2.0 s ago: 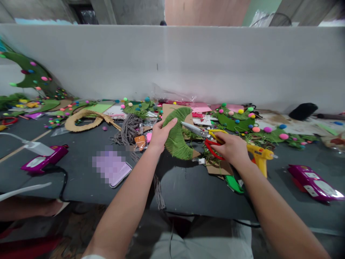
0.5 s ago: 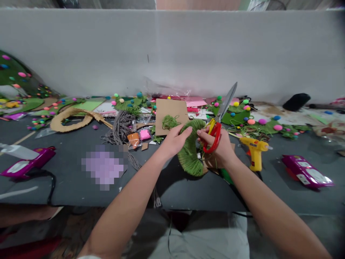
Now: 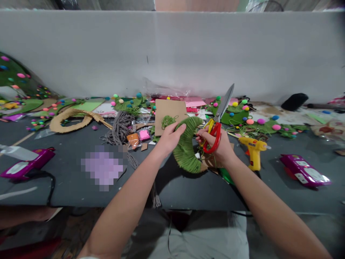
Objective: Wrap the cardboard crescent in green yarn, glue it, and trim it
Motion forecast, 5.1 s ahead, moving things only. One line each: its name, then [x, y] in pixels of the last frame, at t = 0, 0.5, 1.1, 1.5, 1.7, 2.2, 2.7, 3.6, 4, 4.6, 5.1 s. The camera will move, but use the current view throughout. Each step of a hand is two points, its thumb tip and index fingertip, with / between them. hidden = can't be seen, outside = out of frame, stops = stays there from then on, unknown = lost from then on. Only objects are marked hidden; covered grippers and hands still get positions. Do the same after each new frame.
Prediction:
cardboard crescent wrapped in green yarn: [184, 144] [181, 143] [167, 128] [168, 129] [168, 129] [168, 129] [168, 130] [169, 130] [169, 130] [184, 142] [185, 141]
scissors with red and yellow handles: [217, 120] [217, 120] [202, 129] [203, 129] [201, 128] [202, 127] [202, 127] [202, 127] [202, 127] [210, 122] [225, 119]
left hand: [188, 125]/[191, 126] [184, 123]/[185, 125] [164, 112]/[165, 110] [165, 112]/[166, 110] [166, 113]/[167, 110] [166, 112]/[168, 111] [166, 113]/[167, 110] [167, 112]/[169, 111] [167, 113]/[169, 113] [189, 126]/[190, 127] [188, 125]/[189, 126]
right hand: [198, 131]/[203, 133] [199, 132]/[206, 134] [206, 137]/[207, 132] [207, 137]/[208, 132] [207, 137]/[209, 133] [210, 136]/[212, 134] [210, 135]/[212, 134] [211, 135]/[213, 135] [211, 136]/[213, 136] [200, 130]/[208, 133] [207, 128]/[214, 129]

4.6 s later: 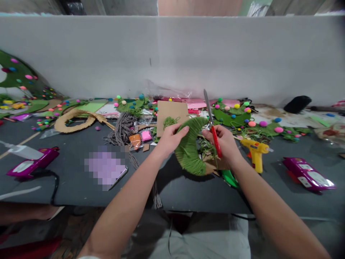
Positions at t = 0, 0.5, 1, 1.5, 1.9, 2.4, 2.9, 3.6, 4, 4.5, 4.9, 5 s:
cardboard crescent wrapped in green yarn: [186, 144] [186, 142] [172, 140] [174, 145] [173, 147] [173, 147] [174, 147] [190, 119] [170, 113] [182, 116] stops
scissors with red and yellow handles: [212, 124] [227, 121] [214, 132] [220, 140] [222, 142] hidden hidden [236, 117] [219, 122] [207, 124] stops
left hand: [190, 127]/[192, 128] [190, 127]/[191, 128] [180, 128]/[178, 132] [185, 135]/[183, 132] [185, 136]/[181, 131] [184, 137]/[181, 132] [185, 136]/[180, 132] [184, 131]/[182, 126] [179, 125]/[172, 117] [191, 132]/[184, 122] [192, 132]/[186, 124] [192, 132]/[186, 124]
right hand: [202, 132]/[209, 135] [208, 130]/[216, 131] [211, 143]/[222, 142] [219, 151]/[227, 150] [221, 152]/[224, 153] unknown

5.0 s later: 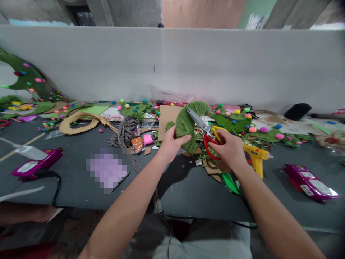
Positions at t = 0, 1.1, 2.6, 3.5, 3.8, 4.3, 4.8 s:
scissors with red and yellow handles: [208, 130] [210, 127] [225, 122] [208, 132] stops
left hand: [193, 137]/[188, 129] [193, 136]/[188, 129] [188, 131]/[183, 123] [185, 133]/[183, 121] [185, 133]/[183, 119] [188, 135]/[187, 122] [192, 137]/[191, 124]
right hand: [209, 142]/[212, 135] [212, 140]/[213, 137] [215, 135]/[222, 133] [213, 142]/[215, 137] [212, 141]/[218, 137] [211, 143]/[216, 140] [211, 143]/[214, 140]

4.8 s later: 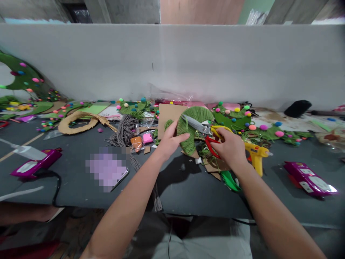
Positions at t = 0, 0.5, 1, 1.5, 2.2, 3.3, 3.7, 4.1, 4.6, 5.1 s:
cardboard crescent wrapped in green yarn: [188, 121] [187, 121] [187, 121] [186, 119] [196, 125] [193, 127] [183, 127] stops
scissors with red and yellow handles: [207, 131] [207, 131] [207, 131] [217, 126] [218, 125] [225, 125] [210, 130] [207, 132] stops
left hand: [191, 135]/[190, 122] [191, 135]/[189, 120] [191, 134]/[189, 120] [188, 133]/[185, 120] [200, 143]/[196, 125] [193, 140]/[189, 129] [190, 130]/[182, 125] [185, 129]/[182, 121] stops
right hand: [211, 141]/[214, 138] [212, 141]/[215, 139] [212, 141]/[215, 140] [208, 135]/[217, 140] [204, 134]/[210, 135] [207, 134]/[214, 134] [206, 140]/[217, 139] [214, 142]/[218, 141] [213, 141]/[215, 138] [210, 142]/[213, 140]

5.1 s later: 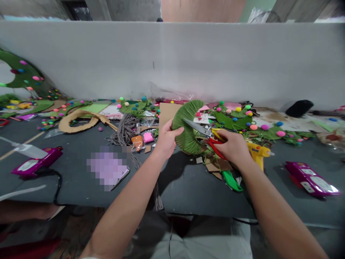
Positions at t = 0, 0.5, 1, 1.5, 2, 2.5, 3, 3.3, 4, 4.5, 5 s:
cardboard crescent wrapped in green yarn: [183, 125] [183, 125] [183, 125] [183, 124] [183, 126] [183, 127] [203, 129] [209, 128] [191, 117] [195, 128] [193, 129]
scissors with red and yellow handles: [208, 133] [207, 134] [207, 134] [207, 136] [208, 137] [219, 128] [234, 119] [241, 123] [234, 120] [239, 123] [241, 121]
left hand: [186, 129]/[184, 119] [187, 129]/[184, 120] [187, 129]/[184, 120] [187, 129]/[184, 119] [187, 130]/[185, 120] [186, 128]/[183, 121] [200, 139]/[206, 124] [197, 141]/[209, 126] [189, 130]/[193, 116] [181, 135]/[185, 112] [190, 129]/[184, 122]
right hand: [212, 141]/[214, 140] [209, 142]/[216, 143] [208, 142]/[216, 143] [209, 143]/[214, 143] [210, 143]/[215, 145] [209, 138]/[220, 143] [211, 129]/[218, 133] [211, 131]/[221, 134] [212, 130]/[221, 133] [215, 129]/[222, 131] [215, 129]/[223, 131]

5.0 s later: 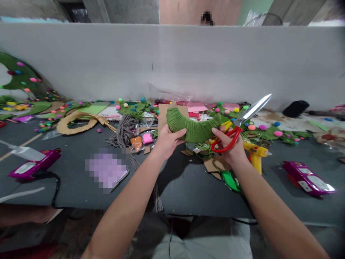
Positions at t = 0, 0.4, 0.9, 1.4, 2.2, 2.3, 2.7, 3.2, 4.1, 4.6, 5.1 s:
cardboard crescent wrapped in green yarn: [192, 130] [176, 119] [176, 119] [175, 120] [175, 121] [176, 120] [176, 120] [177, 121] [177, 120] [186, 127] [189, 130]
scissors with red and yellow handles: [239, 122] [212, 127] [209, 128] [208, 129] [208, 129] [209, 129] [210, 128] [209, 129] [222, 124] [230, 121] [228, 126]
left hand: [188, 130]/[182, 123] [175, 123]/[172, 118] [178, 124]/[174, 118] [177, 124]/[172, 118] [178, 125]/[172, 118] [178, 124]/[173, 118] [179, 124]/[173, 118] [184, 125]/[177, 122] [177, 123]/[170, 116] [179, 125]/[174, 121] [183, 127]/[176, 120]
right hand: [213, 130]/[221, 132] [207, 137]/[218, 138] [210, 138]/[217, 138] [211, 139]/[215, 138] [212, 140]/[215, 138] [210, 139]/[216, 140] [207, 137]/[217, 138] [208, 137]/[216, 138] [217, 125]/[214, 135] [213, 130]/[215, 132] [207, 133]/[215, 133]

